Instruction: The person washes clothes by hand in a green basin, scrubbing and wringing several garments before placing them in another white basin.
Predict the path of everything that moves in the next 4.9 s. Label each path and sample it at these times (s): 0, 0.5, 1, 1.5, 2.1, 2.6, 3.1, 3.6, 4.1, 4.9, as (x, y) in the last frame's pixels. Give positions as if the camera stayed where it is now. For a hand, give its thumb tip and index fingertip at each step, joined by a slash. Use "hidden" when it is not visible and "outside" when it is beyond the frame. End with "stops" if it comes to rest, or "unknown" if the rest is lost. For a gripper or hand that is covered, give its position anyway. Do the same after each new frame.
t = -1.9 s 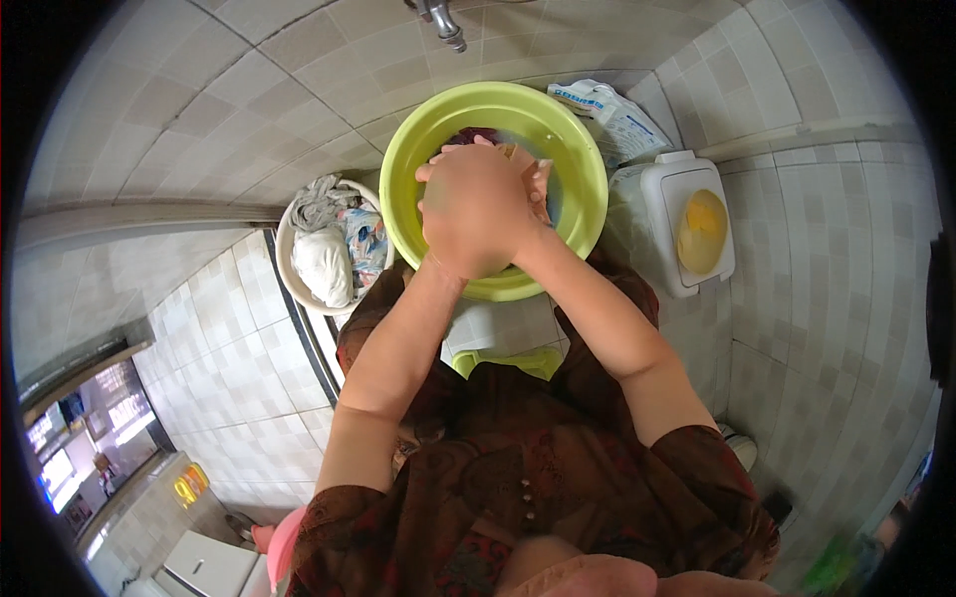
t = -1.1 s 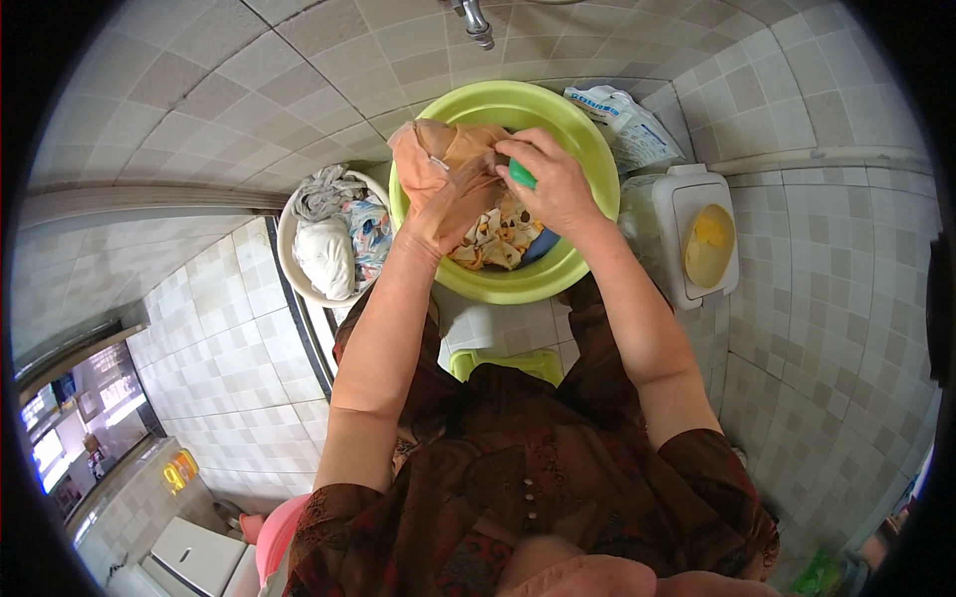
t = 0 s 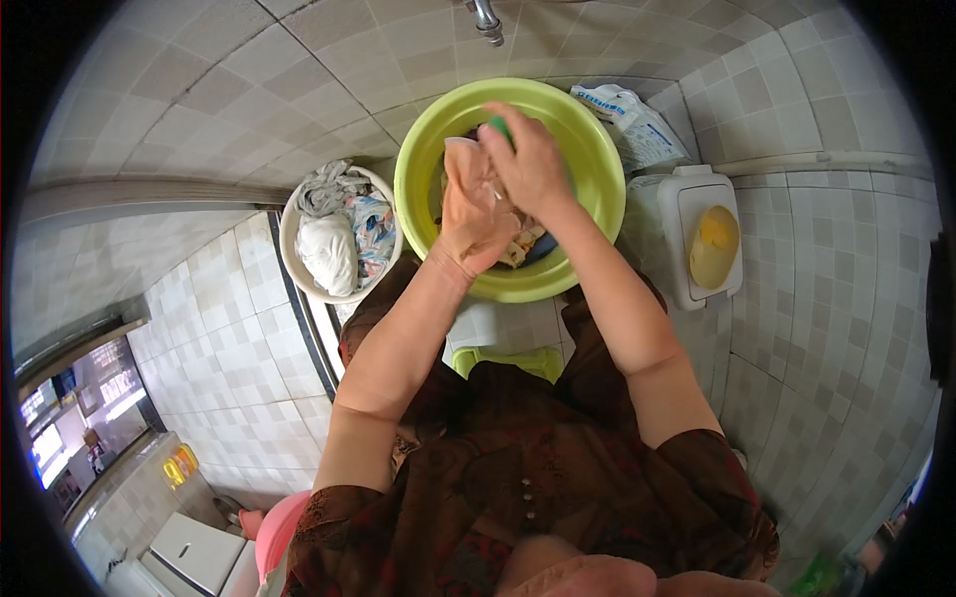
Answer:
peach underwear: (471, 187) (430, 154) (429, 153) (474, 177) (474, 209) (461, 163) (512, 150) (528, 129) (510, 151) (481, 173)
green soap bar: (499, 130) (558, 141) (555, 150) (459, 253) (511, 117) (572, 191) (593, 160) (593, 154) (452, 209) (560, 162)
left hand: (487, 172)/(511, 142) (472, 159)/(426, 106) (363, 143)/(401, 112) (496, 179)/(496, 160) (544, 203)/(538, 150) (499, 152)/(488, 123) (492, 149)/(504, 138) (455, 126)/(514, 129) (443, 147)/(484, 131) (465, 131)/(488, 122)
right hand: (481, 137)/(484, 112) (545, 148)/(539, 118) (537, 150)/(538, 131) (451, 241)/(431, 220) (493, 115)/(497, 100) (533, 126)/(517, 132) (593, 95)/(580, 84) (589, 96)/(589, 88) (430, 213)/(420, 164) (565, 84)/(568, 74)

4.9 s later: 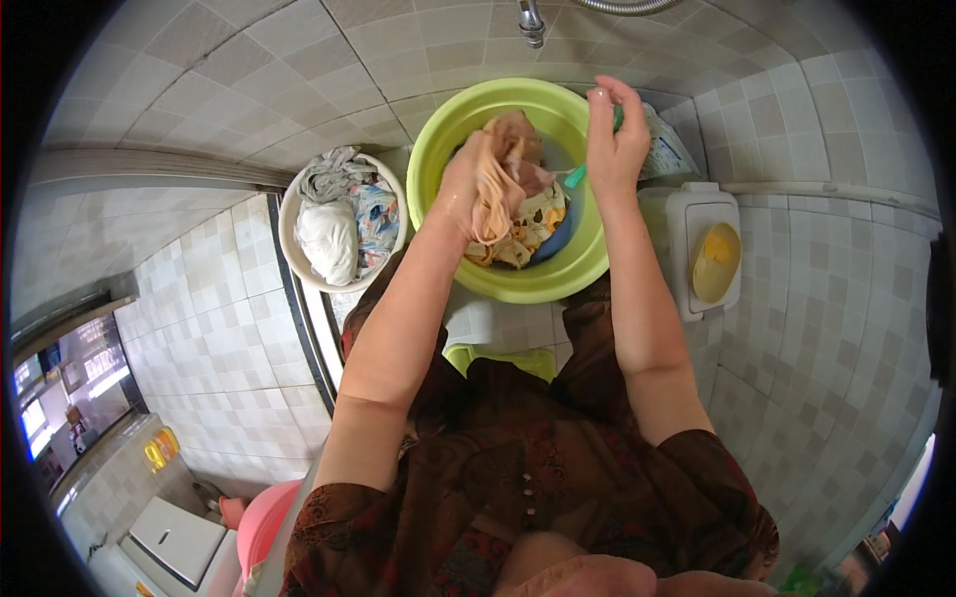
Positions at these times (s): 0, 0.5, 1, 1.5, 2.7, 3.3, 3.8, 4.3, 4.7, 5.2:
peach underwear: (500, 172) (533, 190) (543, 183) (535, 195) (507, 195) (497, 176) (522, 185) (536, 144) (490, 163) (475, 167)
green soap bar: (583, 169) (577, 174) (717, 266) (709, 258) stops
left hand: (489, 128)/(511, 122) (523, 136)/(556, 134) (519, 141)/(551, 147) (509, 183)/(525, 171) (527, 173)/(541, 173) (455, 151)/(486, 161) (502, 156)/(528, 152) (473, 126)/(496, 118) (487, 142)/(505, 135) (480, 152)/(498, 151)
right hand: (595, 93)/(597, 84) (549, 116)/(543, 121) (715, 239)/(730, 231) (533, 227)/(555, 184) (503, 197)/(516, 205) (469, 241)/(464, 238) (546, 128)/(549, 143) (589, 123)/(589, 116) (458, 216)/(475, 204) (468, 177)/(487, 169)

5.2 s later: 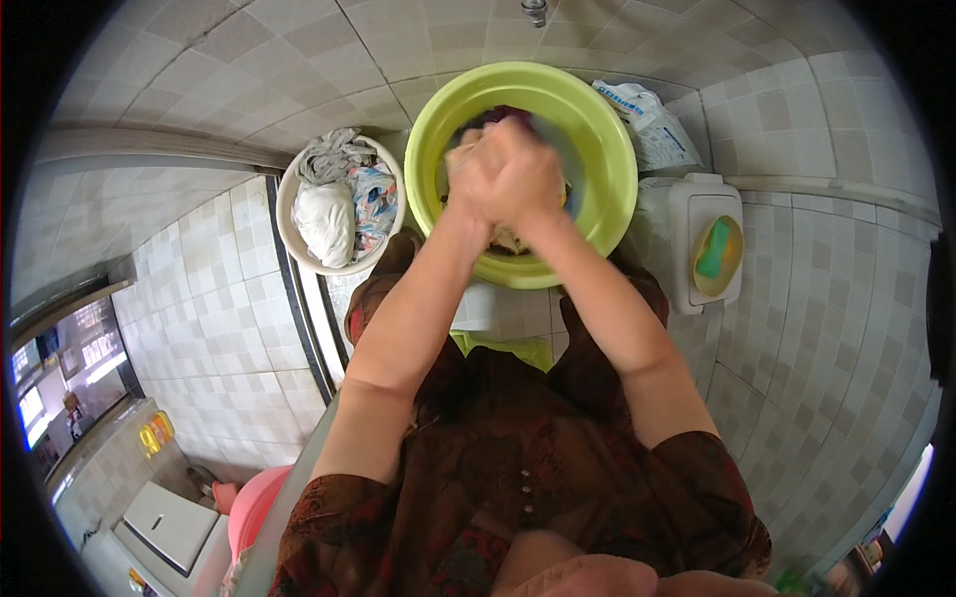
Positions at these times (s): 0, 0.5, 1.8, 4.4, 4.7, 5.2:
peach underwear: (481, 146) (527, 164) (498, 138) (494, 151) (521, 162) (545, 154)
left hand: (486, 131)/(505, 131) (510, 134)/(533, 132) (476, 82)/(479, 82) (523, 158)/(518, 138) (512, 133)/(530, 134) (516, 124)/(543, 122)
right hand: (473, 155)/(493, 148) (540, 116)/(553, 119) (516, 135)/(515, 112) (477, 173)/(495, 177) (541, 125)/(546, 128) (578, 93)/(571, 90)

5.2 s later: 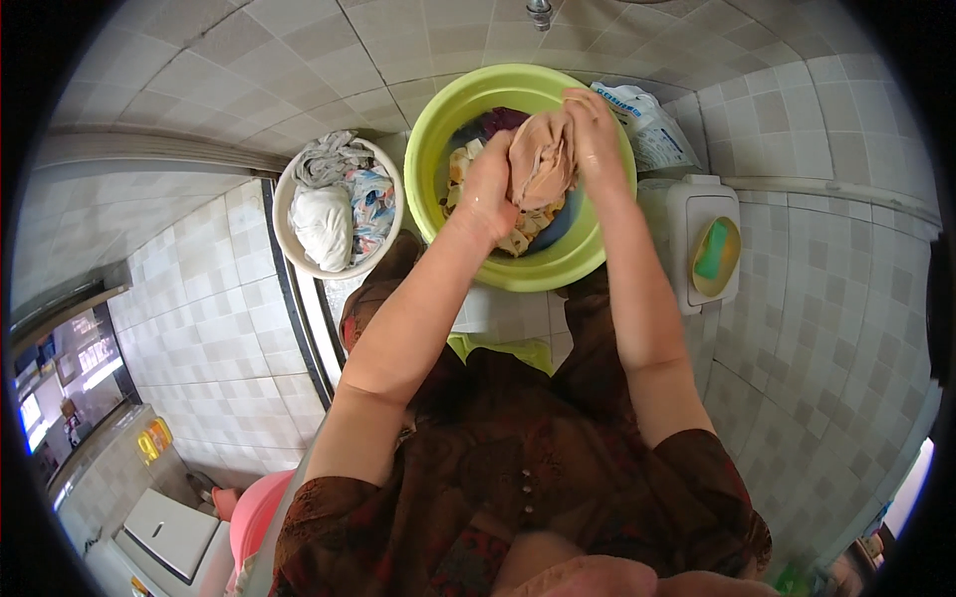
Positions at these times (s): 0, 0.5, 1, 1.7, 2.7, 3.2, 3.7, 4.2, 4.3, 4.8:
peach underwear: (541, 158) (551, 144) (570, 129) (528, 154) (536, 170) (531, 149) (524, 133) (528, 142) (530, 146) (511, 146)
left hand: (512, 129)/(539, 126) (522, 129)/(508, 118) (524, 123)/(525, 123) (518, 138)/(537, 143) (523, 138)/(550, 143) (487, 105)/(507, 107) (505, 117)/(519, 117) (494, 131)/(517, 121) (492, 128)/(524, 114) (490, 116)/(509, 110)
right hand: (574, 96)/(565, 93) (575, 114)/(574, 112) (619, 96)/(599, 89) (541, 117)/(545, 125) (564, 107)/(556, 116) (560, 109)/(546, 118) (567, 101)/(552, 98) (569, 102)/(558, 97) (577, 101)/(551, 98) (541, 148)/(539, 132)

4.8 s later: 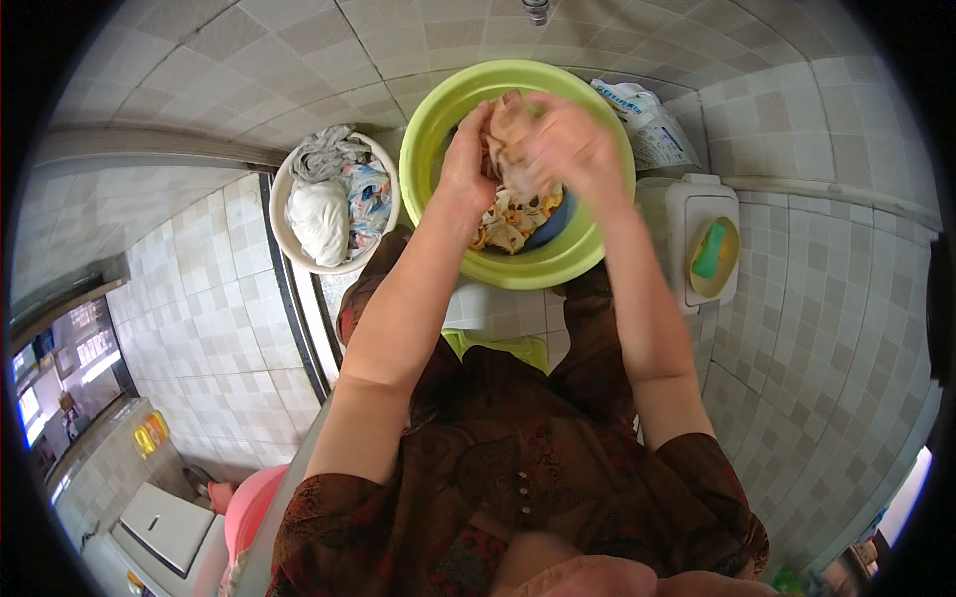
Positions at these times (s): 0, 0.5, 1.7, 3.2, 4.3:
peach underwear: (512, 142) (494, 143) (554, 129) (543, 176) (494, 168)
left hand: (493, 111)/(513, 106) (499, 129)/(513, 132) (494, 113)/(502, 110) (521, 151)/(538, 152) (492, 215)/(489, 180)
right hand: (542, 144)/(541, 128) (483, 167)/(481, 164) (587, 112)/(587, 99) (548, 121)/(554, 129) (517, 189)/(509, 161)

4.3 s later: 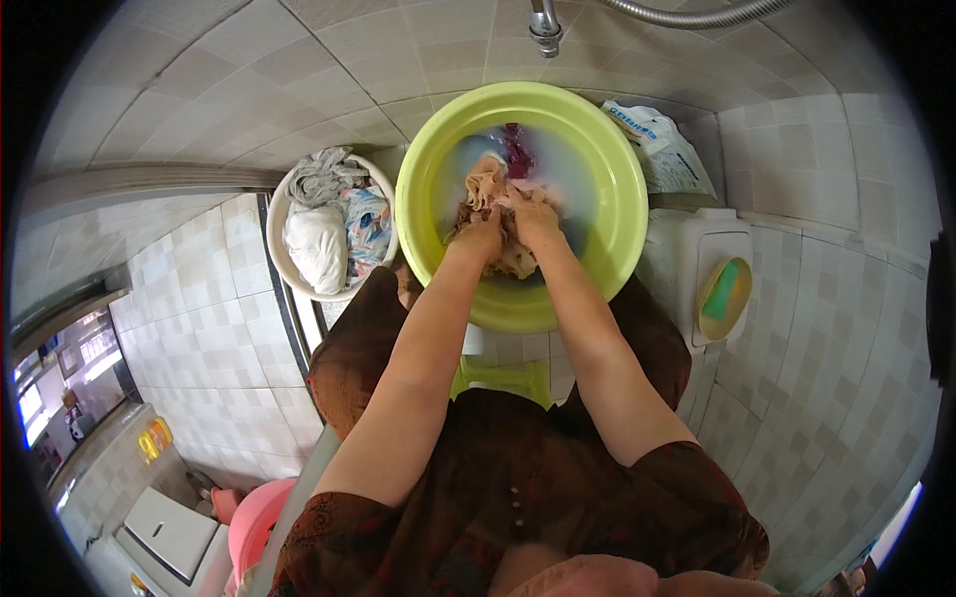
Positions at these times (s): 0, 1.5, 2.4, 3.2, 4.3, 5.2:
peach underwear: (496, 191) (499, 202) (523, 197) (500, 202) (501, 199) (517, 193)
left hand: (494, 243)/(491, 204) (477, 186)/(476, 187) (522, 181)/(542, 185) (472, 169)/(513, 167) (473, 167)/(510, 170) (497, 181)/(494, 183)
right hand: (520, 213)/(512, 182) (513, 208)/(511, 190) (531, 177)/(543, 183) (496, 221)/(493, 225) (491, 226)/(487, 232) (540, 191)/(545, 177)

